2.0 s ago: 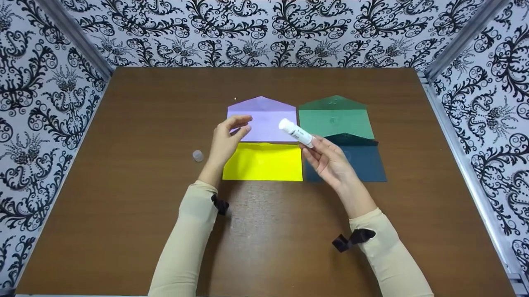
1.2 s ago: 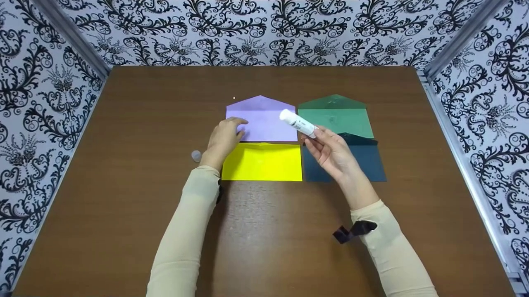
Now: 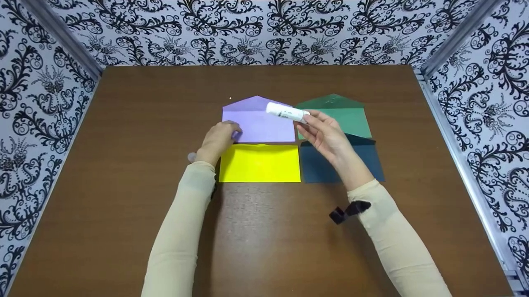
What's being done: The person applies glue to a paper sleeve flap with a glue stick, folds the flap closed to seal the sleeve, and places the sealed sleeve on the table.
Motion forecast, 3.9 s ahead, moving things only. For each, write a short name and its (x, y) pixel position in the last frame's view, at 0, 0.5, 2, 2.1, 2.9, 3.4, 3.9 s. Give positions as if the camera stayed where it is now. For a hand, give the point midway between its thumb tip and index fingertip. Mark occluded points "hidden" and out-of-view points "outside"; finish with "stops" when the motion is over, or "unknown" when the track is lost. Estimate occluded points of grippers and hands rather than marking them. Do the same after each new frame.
white glue stick: (288, 112) (272, 100) (259, 108) (259, 108) (260, 110) (257, 111) (255, 109)
right hand: (305, 116) (288, 97) (259, 102) (258, 102) (258, 104) (254, 106) (252, 105)

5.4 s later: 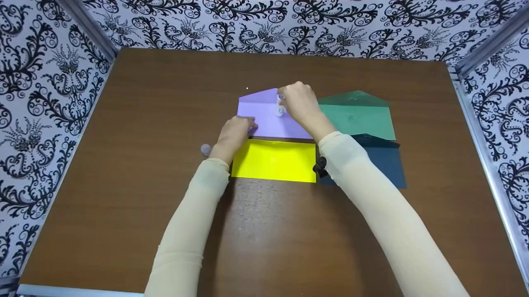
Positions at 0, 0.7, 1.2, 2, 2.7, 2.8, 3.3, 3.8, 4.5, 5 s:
right hand: (280, 100) (274, 103) (271, 99) (269, 96) (270, 97) (272, 96) (280, 96) (282, 100) (274, 101) (271, 99)

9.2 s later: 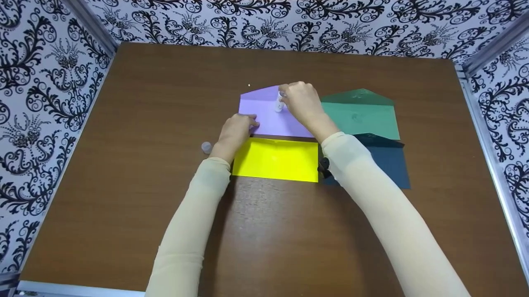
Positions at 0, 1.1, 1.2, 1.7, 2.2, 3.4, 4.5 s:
white glue stick: (280, 101) (293, 90) (297, 89) (305, 89) (308, 92) (313, 93) (314, 96)
left hand: (258, 129) (258, 128) (258, 128) (257, 129) (258, 125) (269, 107) (276, 116)
right hand: (281, 97) (308, 98) (310, 98) (319, 95) (320, 97) (327, 99) (329, 102)

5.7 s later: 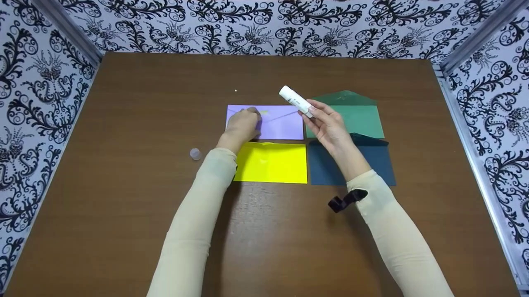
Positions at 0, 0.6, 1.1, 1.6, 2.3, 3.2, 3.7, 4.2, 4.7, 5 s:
white glue stick: (297, 101) (294, 105) (299, 104) (300, 105) (300, 105) (299, 107) (301, 108) (304, 107) (309, 107) (310, 107)
left hand: (260, 132) (260, 131) (261, 131) (265, 127) (267, 125) (270, 125) (269, 125) (267, 127) (263, 134) (265, 129)
right hand: (311, 107) (308, 109) (313, 109) (314, 110) (314, 110) (312, 112) (315, 113) (317, 111) (323, 111) (324, 112)

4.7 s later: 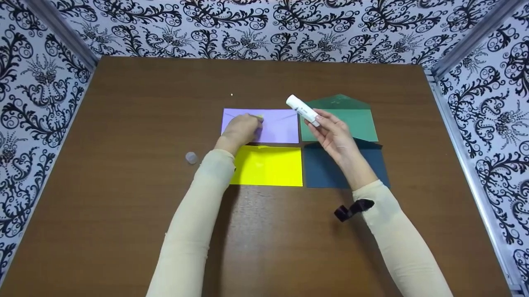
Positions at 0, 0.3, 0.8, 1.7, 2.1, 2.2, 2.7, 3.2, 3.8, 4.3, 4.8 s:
white glue stick: (303, 111) (305, 111) (312, 109) (319, 106) (324, 103) (325, 102) (333, 100) (343, 101) (350, 103) (353, 103) (356, 100)
left hand: (259, 137) (260, 132) (254, 131) (263, 125) (281, 126) (286, 128) (307, 141) (312, 145) (309, 139) stops
right hand: (317, 115) (319, 115) (327, 115) (334, 112) (339, 109) (340, 108) (349, 107) (359, 108) (365, 109) (368, 109) (370, 105)

